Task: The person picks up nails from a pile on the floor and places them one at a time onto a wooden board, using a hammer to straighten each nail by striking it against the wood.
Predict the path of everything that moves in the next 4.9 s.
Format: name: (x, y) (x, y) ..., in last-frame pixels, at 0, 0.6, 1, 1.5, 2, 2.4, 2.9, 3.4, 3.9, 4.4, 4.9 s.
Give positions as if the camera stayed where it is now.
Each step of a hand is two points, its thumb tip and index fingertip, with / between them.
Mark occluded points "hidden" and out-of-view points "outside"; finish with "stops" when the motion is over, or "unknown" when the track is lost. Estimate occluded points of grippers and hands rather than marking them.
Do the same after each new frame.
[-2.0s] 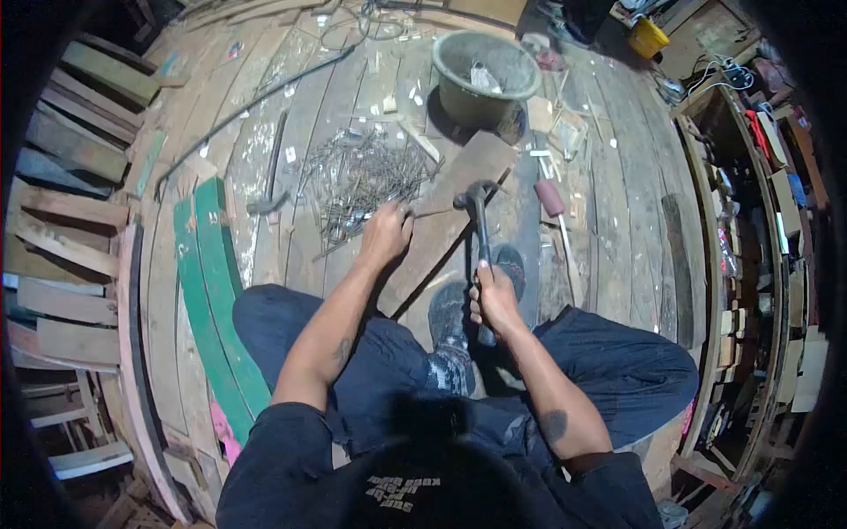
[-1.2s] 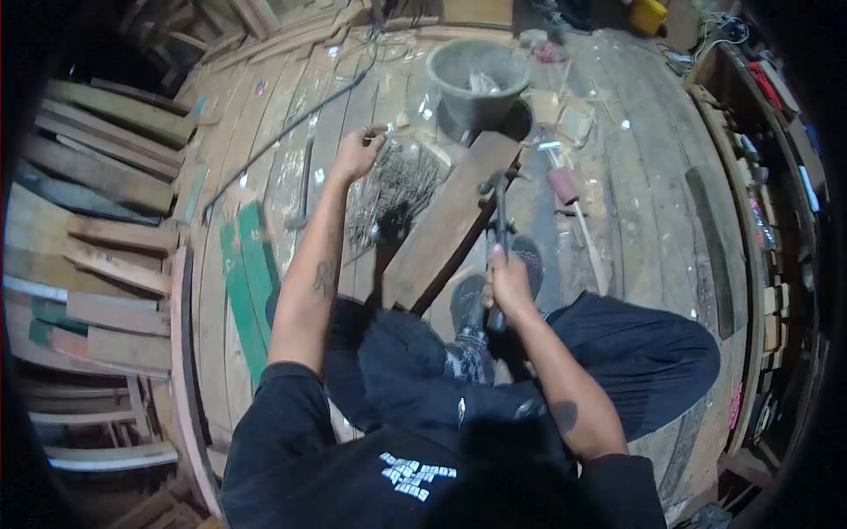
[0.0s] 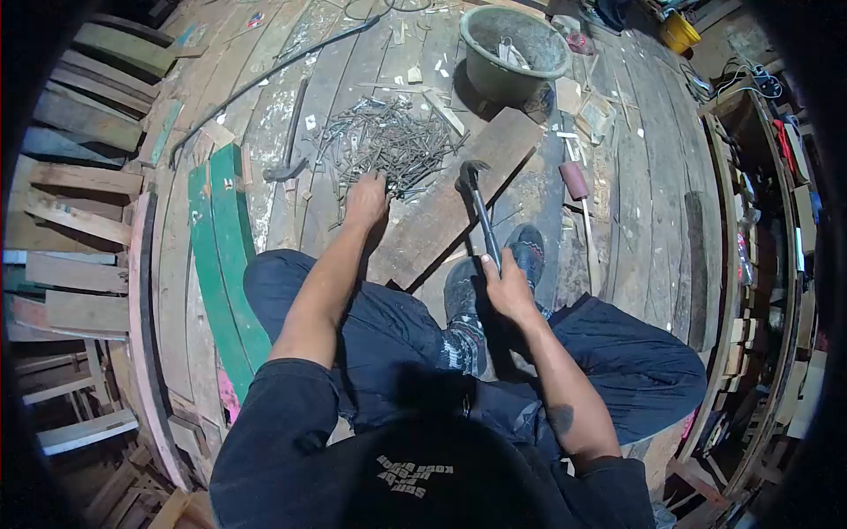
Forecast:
small metal nail: hidden (384, 176) (373, 129) (470, 42) hidden hidden hidden hidden hidden hidden hidden
small metal nail: hidden hidden hidden hidden hidden hidden (388, 171) (385, 154) (389, 149) (408, 160) hidden
left hand: (389, 196)/(383, 173) (389, 186)/(389, 176) (382, 131)/(386, 123) (479, 53)/(474, 29) (362, 177)/(358, 173) (390, 189)/(401, 174) (392, 190)/(395, 181) (389, 156)/(396, 157) (392, 145)/(401, 140) (411, 170)/(413, 167) (405, 86)/(400, 80)

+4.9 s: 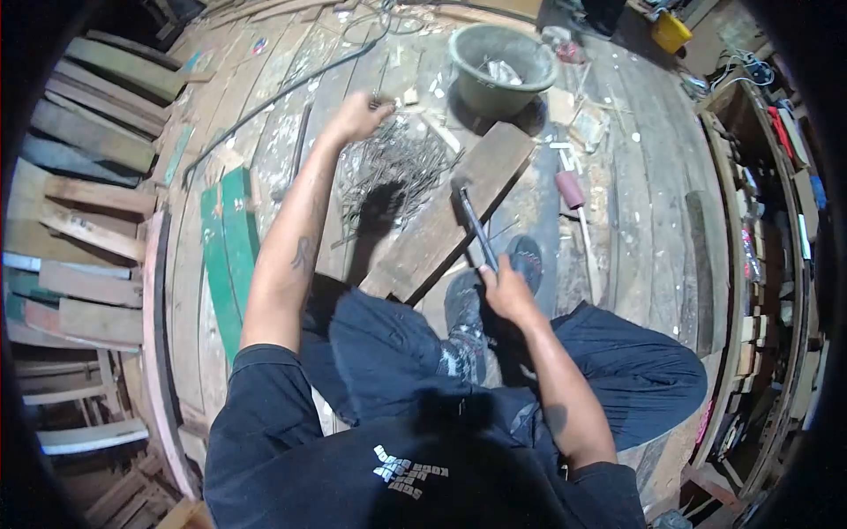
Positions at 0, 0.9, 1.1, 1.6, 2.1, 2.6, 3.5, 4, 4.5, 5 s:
claw hammer with dark handle: (476, 229) (477, 228) (477, 228) (477, 228) (478, 228) (496, 224) (495, 209) (477, 229) (468, 232) (468, 238)
long bent rusty nail: hidden hidden hidden (349, 189) (431, 201) (428, 221) (438, 215) stops
left hand: (395, 108)/(391, 103) (398, 216)/(392, 208) (384, 198)/(380, 195) (357, 194)/(350, 198) (427, 207)/(429, 199) (421, 231)/(417, 214) (427, 217)/(419, 217) stops
right hand: (485, 267)/(498, 264) (482, 269)/(496, 267) (482, 267)/(496, 266) (482, 268)/(496, 266) (486, 263)/(498, 263) (498, 255)/(504, 259) (495, 259)/(500, 259) (485, 279)/(490, 273) stops

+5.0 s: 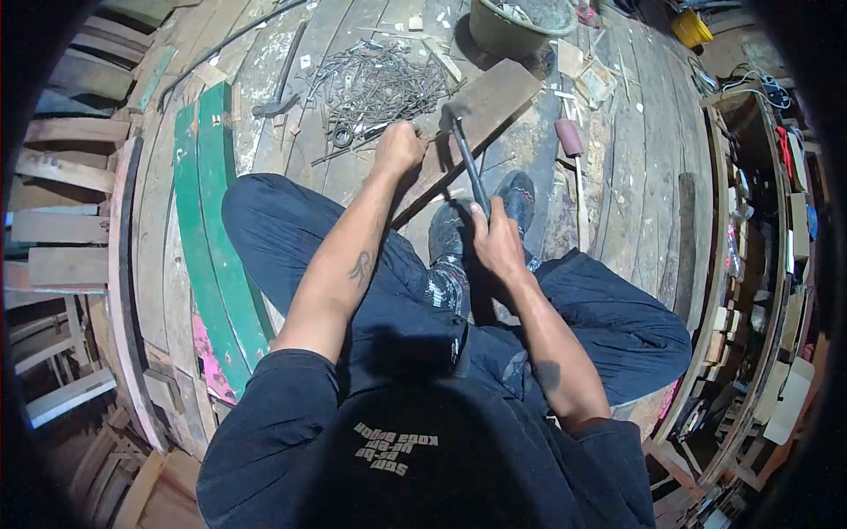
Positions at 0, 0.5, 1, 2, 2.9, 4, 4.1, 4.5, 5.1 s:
claw hammer with dark handle: (468, 160) (465, 163) (487, 147) (472, 146) (477, 145) (481, 140) (467, 158) (472, 150) (470, 149)
left hand: (422, 140)/(413, 139) (426, 138)/(415, 137) (424, 139)/(417, 135) (424, 142)/(420, 135) (432, 138)/(425, 133) (431, 140)/(427, 132) (433, 140)/(429, 131) (429, 141)/(426, 132) (422, 135)/(422, 128)
right hand: (476, 206)/(488, 201) (473, 209)/(487, 208) (489, 194)/(496, 195) (478, 196)/(485, 193) stops

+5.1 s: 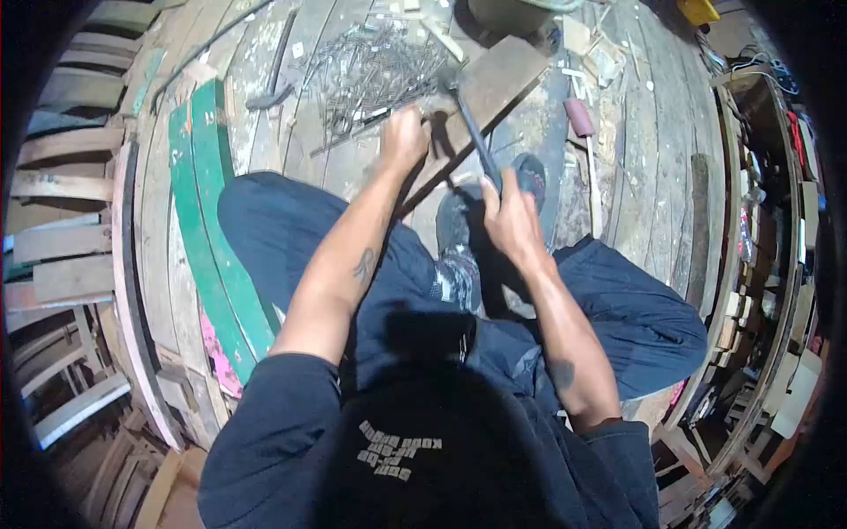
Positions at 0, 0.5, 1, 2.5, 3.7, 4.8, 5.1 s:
claw hammer with dark handle: (475, 134) (490, 125) (491, 114) (475, 147) (484, 135) (471, 139) (475, 137)

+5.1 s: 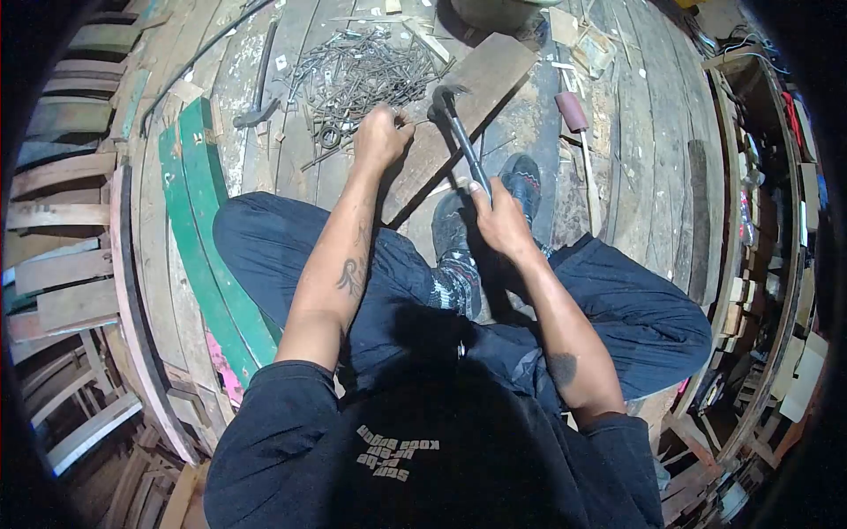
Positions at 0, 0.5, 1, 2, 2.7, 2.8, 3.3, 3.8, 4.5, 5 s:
claw hammer with dark handle: (464, 143) (495, 135) (460, 141) (458, 138) (466, 132) (475, 114) (460, 130) (480, 127) (475, 143) (491, 140)
right hand: (475, 185)/(486, 192) (500, 176)/(497, 187) (475, 186)/(486, 191) (470, 183)/(485, 184) (476, 178)/(489, 181) (481, 168)/(491, 173) (472, 177)/(487, 180) (484, 177)/(494, 178) (483, 185)/(492, 192) (493, 182)/(493, 196)

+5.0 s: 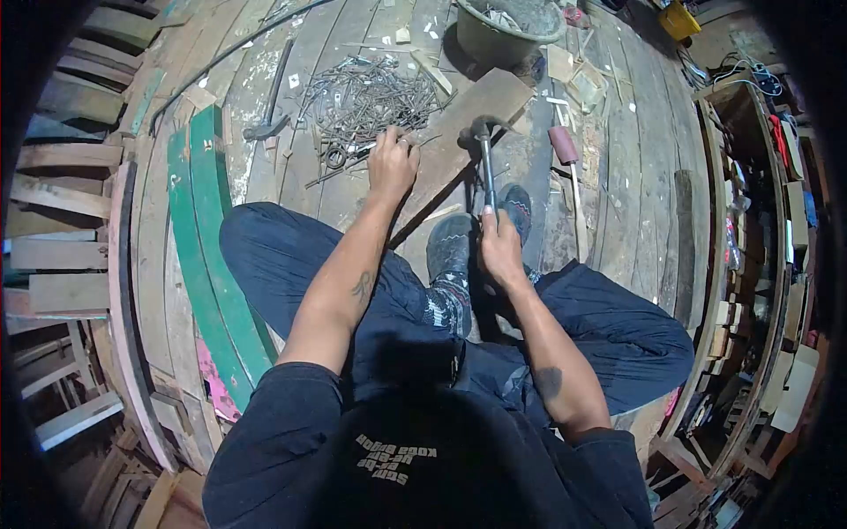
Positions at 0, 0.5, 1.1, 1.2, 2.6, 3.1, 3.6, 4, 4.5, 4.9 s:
claw hammer with dark handle: (487, 169) (452, 172) (458, 169) (459, 171) (458, 167) (460, 170) (488, 170) (486, 171) (475, 168) (462, 173)
long bent rusty nail: (425, 142) (417, 145) (420, 146) (419, 146) (414, 147) (418, 149) (431, 148) (432, 159) (425, 154) (420, 154)
right hand: (487, 208)/(487, 221) (465, 214)/(472, 214) (469, 213)/(476, 215) (468, 216)/(475, 219) (469, 213)/(480, 214) (471, 214)/(482, 220) (491, 205)/(498, 212) (490, 208)/(498, 212) (482, 213)/(489, 219) (472, 220)/(478, 223)

